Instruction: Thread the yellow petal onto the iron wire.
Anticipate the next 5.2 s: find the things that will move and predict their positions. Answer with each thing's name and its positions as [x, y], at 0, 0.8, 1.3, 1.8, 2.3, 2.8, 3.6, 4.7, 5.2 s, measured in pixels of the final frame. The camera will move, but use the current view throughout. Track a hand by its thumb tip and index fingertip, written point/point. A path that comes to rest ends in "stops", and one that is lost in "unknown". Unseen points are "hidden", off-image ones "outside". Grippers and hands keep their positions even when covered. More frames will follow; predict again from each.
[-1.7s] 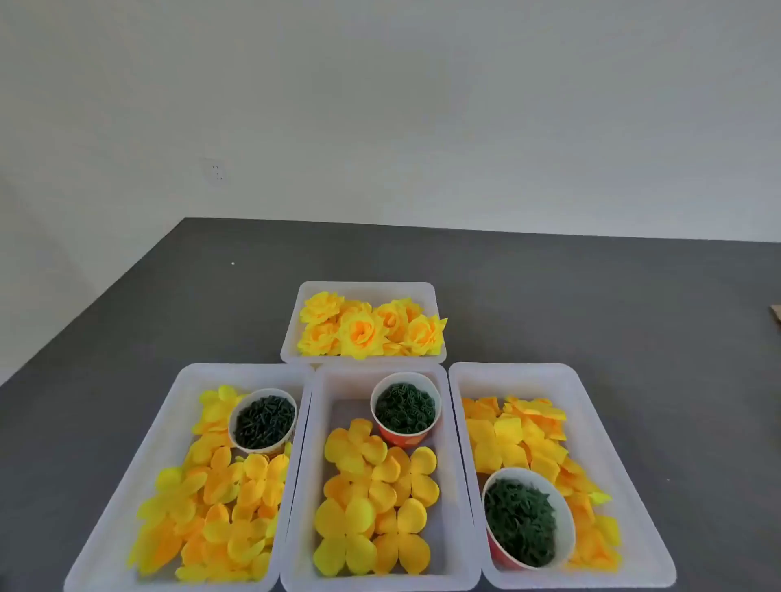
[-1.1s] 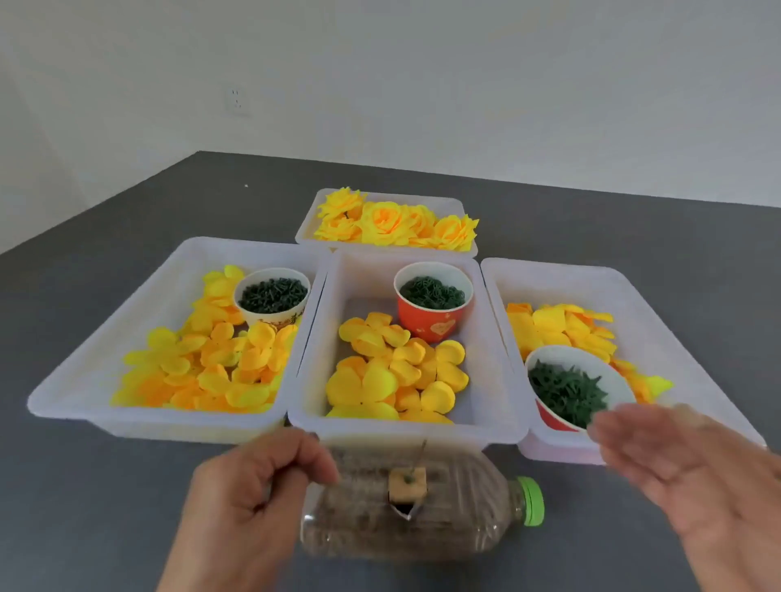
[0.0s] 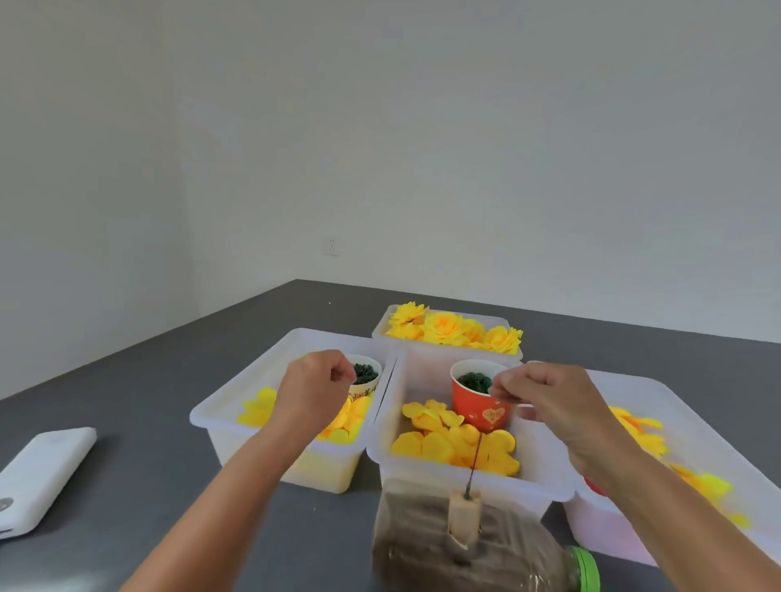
small orange-yellow four-lobed petal: [347, 412] [347, 412] [347, 412] [347, 412] [347, 412] [347, 412] [343, 421] [338, 398] [353, 372]
left hand: [332, 376]/[353, 381] [305, 378]/[317, 372] [341, 416]/[327, 404] [328, 430]/[323, 417] [341, 409]/[335, 402] [350, 414]/[340, 402] [355, 425]/[337, 418] [335, 390]/[343, 379] [357, 365]/[355, 371]
right hand: [500, 376]/[490, 391] [354, 383]/[346, 383] [358, 384]/[352, 389] [368, 394]/[359, 402] [367, 388]/[359, 387] [361, 387]/[352, 382] [358, 388]/[354, 392] [351, 386]/[349, 381] [369, 365]/[366, 361]

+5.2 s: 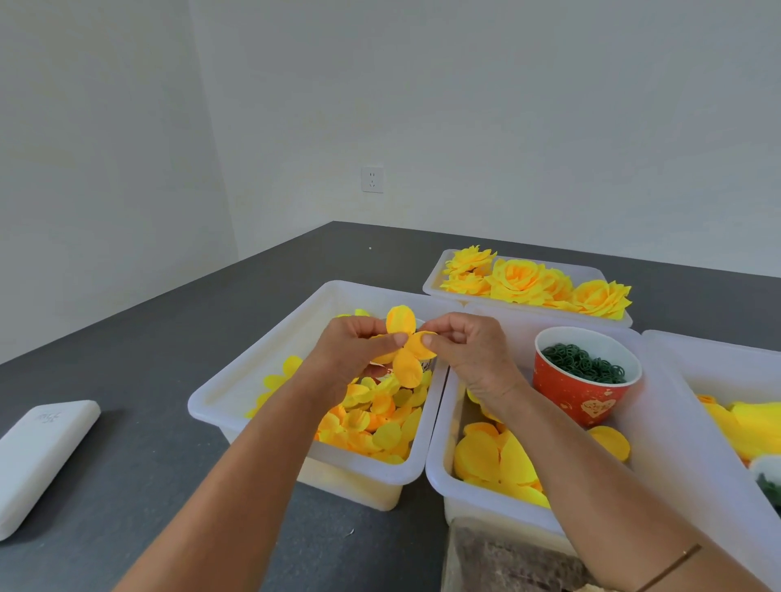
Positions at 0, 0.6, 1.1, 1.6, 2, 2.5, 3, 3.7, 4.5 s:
left hand: [408, 336]/[404, 342] [402, 338]/[381, 348] [411, 331]/[400, 348] [399, 323]/[403, 334] [412, 335]/[409, 322] [411, 322]/[410, 329] [414, 328]/[411, 334] [425, 335]/[417, 333] [411, 349]/[413, 338]
right hand: [424, 336]/[419, 330] [411, 341]/[424, 352] [414, 327]/[408, 334] [410, 327]/[406, 330] [432, 334]/[426, 332] [420, 326]/[413, 340] [422, 339]/[419, 344] [422, 333]/[423, 333] [424, 337]/[414, 340]

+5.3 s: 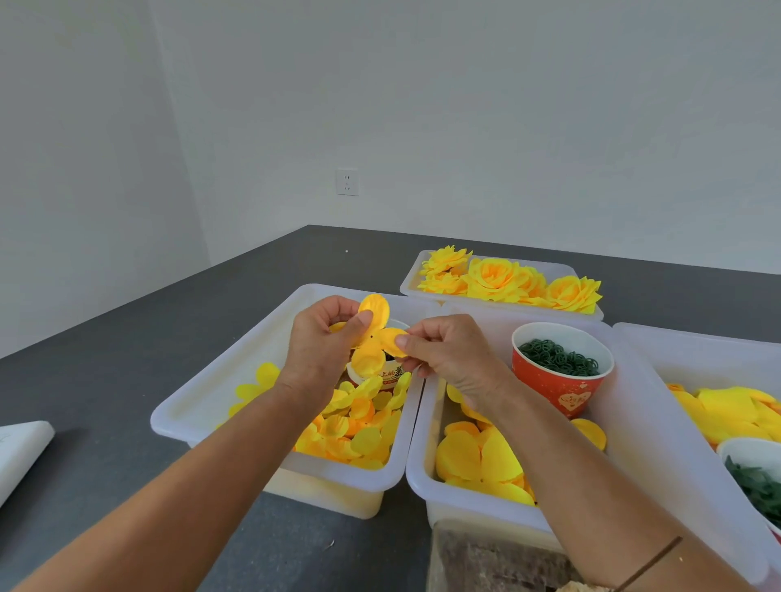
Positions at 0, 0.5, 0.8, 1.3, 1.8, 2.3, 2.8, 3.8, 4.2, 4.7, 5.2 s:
small orange-yellow four-lobed petal: [372, 337] [370, 351] [371, 342] [381, 345] [401, 361] [403, 362] [404, 367] [396, 354] [375, 351] [375, 352] [382, 341]
left hand: [367, 311]/[370, 320] [389, 339]/[381, 322] [388, 330]/[387, 315] [385, 324]/[387, 325] [397, 335]/[394, 338] [394, 338]/[400, 348] [401, 336]/[388, 353] [386, 335]/[398, 331] [362, 341]/[359, 330] [382, 339]/[376, 329] [386, 340]/[372, 341]
right hand: [396, 338]/[395, 346] [390, 349]/[391, 349] [402, 314]/[398, 326] [399, 334]/[392, 337] [402, 324]/[418, 342] [409, 329]/[417, 340] [404, 329]/[408, 335] [405, 322]/[407, 327] [393, 339]/[378, 325] [399, 342]/[386, 336] [382, 347]/[397, 338]

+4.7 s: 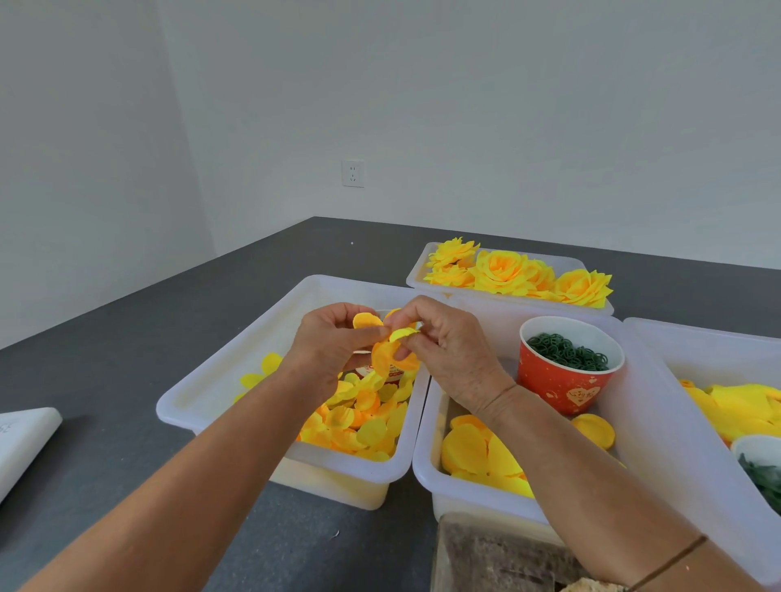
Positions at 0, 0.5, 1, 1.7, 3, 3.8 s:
small orange-yellow four-lobed petal: [382, 343] [389, 333] [359, 324] [341, 336] hidden hidden
small lemon-yellow four-lobed petal: [403, 333] [407, 344] [411, 333] [375, 337] hidden hidden
left hand: [388, 331]/[383, 321] [392, 332]/[379, 332] [350, 319]/[341, 321] [318, 342]/[324, 337] [411, 328]/[423, 344] [490, 362]/[498, 370]
right hand: [407, 333]/[393, 328] [389, 338]/[404, 329] [408, 334]/[404, 333] [387, 343]/[373, 320] [489, 350]/[481, 347] [537, 453]/[537, 427]

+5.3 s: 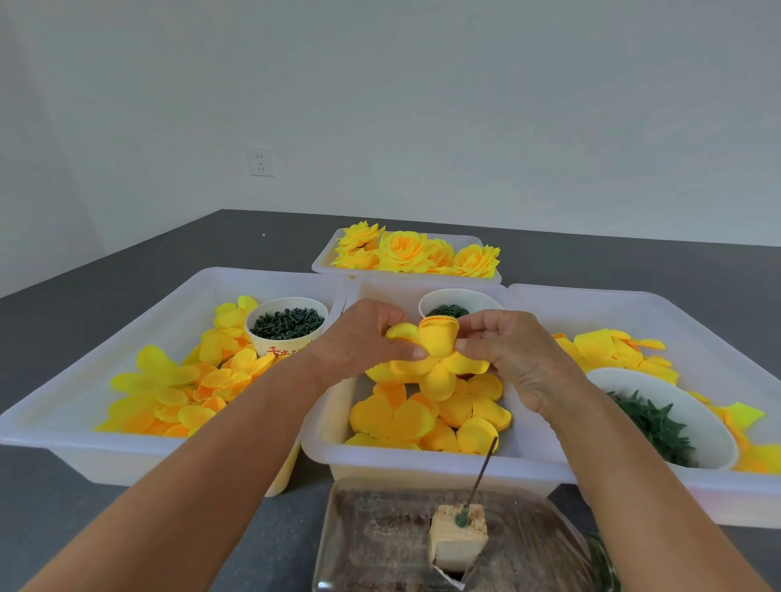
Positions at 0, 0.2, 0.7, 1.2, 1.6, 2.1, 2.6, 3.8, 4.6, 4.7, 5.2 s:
stack of golden-yellow petals: [439, 358] [454, 359] [473, 362] [470, 419] stops
large yellow four-lobed petal: [398, 354] [392, 360] [390, 352] [407, 340] [418, 351] [410, 341] [424, 353] [418, 346] [426, 318] [405, 307] [358, 286]
large lemon-yellow four-lobed petal: hidden hidden [395, 355] [419, 346] [427, 355] [417, 342] [429, 357] [431, 350] [444, 327] [445, 324] [447, 306]
left hand: [425, 352]/[401, 351] [412, 326]/[387, 337] [393, 308]/[384, 328] [409, 303]/[407, 310] [423, 321]/[421, 325] [423, 320]/[426, 328] [427, 331]/[411, 337] [427, 331]/[419, 326] [412, 299]/[416, 292] [399, 283]/[398, 289] [347, 267]/[354, 272]
right hand: [452, 346]/[447, 329] [463, 331]/[459, 323] [479, 328]/[473, 326] [433, 318]/[432, 332] [434, 329]/[447, 343] [433, 311]/[427, 325] [431, 315]/[454, 336] [436, 311]/[474, 336] [451, 283]/[462, 321] [447, 288]/[460, 321] [455, 301]/[476, 313]

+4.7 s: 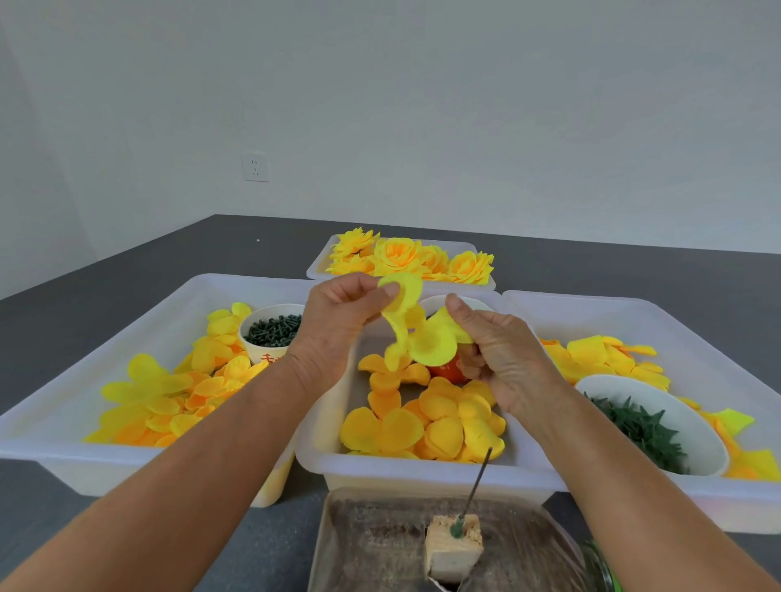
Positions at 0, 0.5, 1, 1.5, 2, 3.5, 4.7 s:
large yellow four-lobed petal: [400, 315] [353, 294] [392, 323] [412, 375] [405, 371] hidden hidden
large lemon-yellow four-lobed petal: [439, 332] [442, 313] [479, 281] [451, 304] [427, 402] hidden hidden
broad yellow fabric petal: hidden hidden hidden hidden hidden [591, 353] [626, 318]
left hand: [394, 291]/[393, 297] [342, 275]/[349, 280] [391, 317]/[384, 315] [409, 368]/[415, 351] [405, 340]/[402, 352] [500, 324]/[507, 330] [494, 327]/[491, 336]
right hand: [442, 296]/[455, 329] [449, 309]/[470, 321] [486, 292]/[489, 291] [443, 312]/[439, 322] [427, 397]/[442, 378] [602, 351]/[606, 344] [635, 324]/[662, 332]

